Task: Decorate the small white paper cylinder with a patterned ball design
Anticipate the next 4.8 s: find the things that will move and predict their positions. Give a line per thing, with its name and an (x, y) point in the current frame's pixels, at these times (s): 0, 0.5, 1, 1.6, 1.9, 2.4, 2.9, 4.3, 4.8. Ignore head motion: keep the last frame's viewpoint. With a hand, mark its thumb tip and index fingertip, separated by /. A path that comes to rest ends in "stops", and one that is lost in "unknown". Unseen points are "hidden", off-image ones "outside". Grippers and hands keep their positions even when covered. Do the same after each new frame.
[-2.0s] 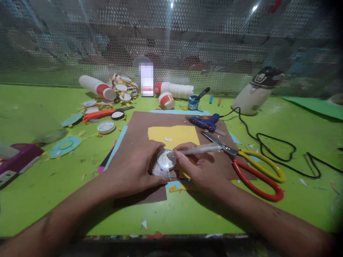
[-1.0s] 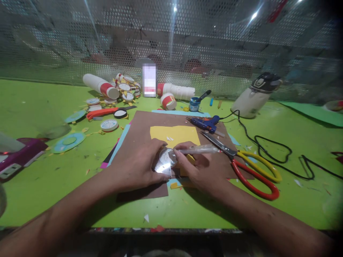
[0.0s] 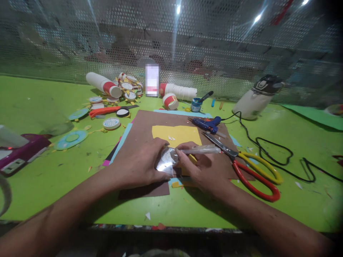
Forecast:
clear pen: (197, 151) (198, 151) (200, 151) (201, 152) (208, 149) (206, 157) (208, 150) (205, 146) (203, 146)
left hand: (173, 174)/(168, 151) (172, 174)/(168, 151) (172, 175)/(168, 152) (174, 174)/(169, 153) (173, 175)/(168, 153) (171, 172)/(163, 142) (174, 172)/(171, 141) (178, 172)/(172, 152) (178, 173)/(171, 151)
right hand: (179, 154)/(176, 155) (179, 154)/(176, 156) (181, 154)/(177, 159) (182, 156)/(178, 163) (188, 150)/(184, 156) (191, 144)/(184, 140) (188, 144)/(182, 143) (184, 147)/(182, 152) (184, 147)/(181, 154)

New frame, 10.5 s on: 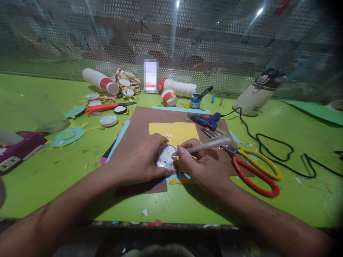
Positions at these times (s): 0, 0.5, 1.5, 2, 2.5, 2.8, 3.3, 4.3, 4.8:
clear pen: (202, 146) (206, 149) (192, 161) (201, 149) (197, 149) (197, 149) (196, 150) stops
transparent plastic ruler: (165, 163) (157, 160) (157, 163) stops
left hand: (174, 170)/(167, 151) (168, 167)/(161, 141) (166, 169)/(160, 146) (166, 170)/(161, 145) (165, 170)/(160, 145) (166, 171)/(161, 145) stops
right hand: (181, 148)/(180, 155) (182, 144)/(176, 143) (178, 152)/(174, 146) (176, 147)/(172, 149) (176, 149)/(172, 150) (175, 149)/(171, 151) (173, 151)/(170, 153) (170, 152)/(168, 152) (170, 152)/(168, 153)

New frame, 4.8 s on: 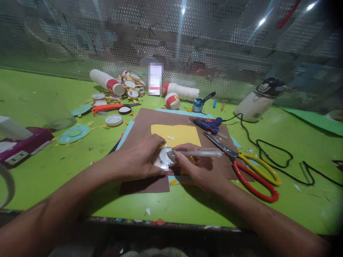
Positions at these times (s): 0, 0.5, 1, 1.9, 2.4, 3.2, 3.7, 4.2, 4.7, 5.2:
clear pen: (197, 153) (196, 154) (197, 155) (198, 156) (198, 156) (198, 157) (199, 157) (201, 157) (196, 154) (187, 157)
transparent plastic ruler: (161, 163) (161, 164) (162, 163) (162, 164) (162, 164) (162, 164) (161, 164) (161, 164) (153, 153) (153, 152)
left hand: (167, 171)/(164, 149) (169, 171)/(164, 149) (168, 171)/(164, 150) (167, 171)/(164, 149) (167, 171)/(164, 150) (167, 172)/(163, 150) (167, 171)/(164, 149) (167, 171)/(164, 148) (161, 160)/(159, 135) (160, 162)/(159, 137)
right hand: (174, 153)/(171, 154) (174, 153)/(171, 153) (173, 153)/(170, 154) (174, 155)/(171, 156) (174, 156)/(171, 157) (175, 158)/(172, 160) (176, 158)/(173, 162) (178, 158)/(175, 161) (181, 155)/(178, 141) (171, 162)/(170, 145)

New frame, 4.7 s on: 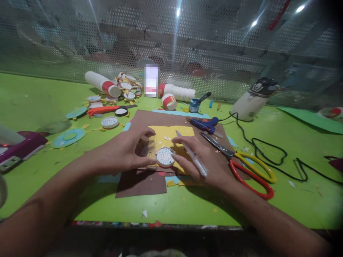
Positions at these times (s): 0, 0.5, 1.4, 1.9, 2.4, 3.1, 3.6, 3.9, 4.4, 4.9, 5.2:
clear pen: (192, 154) (183, 157) (178, 158) (184, 159) (179, 163) (176, 161) (180, 162) (180, 163) (179, 164) (179, 165) (190, 159)
transparent plastic ruler: (150, 154) (149, 154) (148, 153) (150, 160) (153, 163) (153, 163) (154, 163) (156, 164) stops
left hand: (157, 161)/(155, 136) (157, 163)/(156, 138) (155, 161)/(155, 137) (157, 167)/(157, 141) (158, 173)/(160, 144) (160, 174)/(163, 146) (162, 174)/(161, 147) (161, 172)/(162, 149) (164, 172)/(162, 152) stops
right hand: (177, 156)/(174, 142) (168, 163)/(167, 146) (165, 160)/(168, 146) (172, 164)/(170, 148) (167, 163)/(166, 153) (164, 165)/(164, 151) (171, 162)/(168, 153) (170, 163)/(168, 158) (170, 164)/(168, 158) (169, 163)/(168, 158) (177, 154)/(171, 146)

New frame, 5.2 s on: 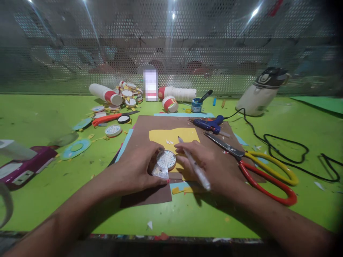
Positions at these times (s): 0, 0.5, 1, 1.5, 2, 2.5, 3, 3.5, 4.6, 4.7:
clear pen: (194, 163) (202, 148) (198, 152) (194, 154) (193, 155) (193, 157) (194, 158) (195, 158) (198, 160) (198, 160)
right hand: (180, 158)/(173, 150) (180, 151)/(178, 155) (174, 155)/(170, 154) (172, 157)/(167, 157) (173, 157)/(167, 157) (172, 158)/(167, 159) (173, 159)/(168, 160) (173, 161)/(169, 163) (174, 164)/(171, 170) (174, 164)/(172, 171)

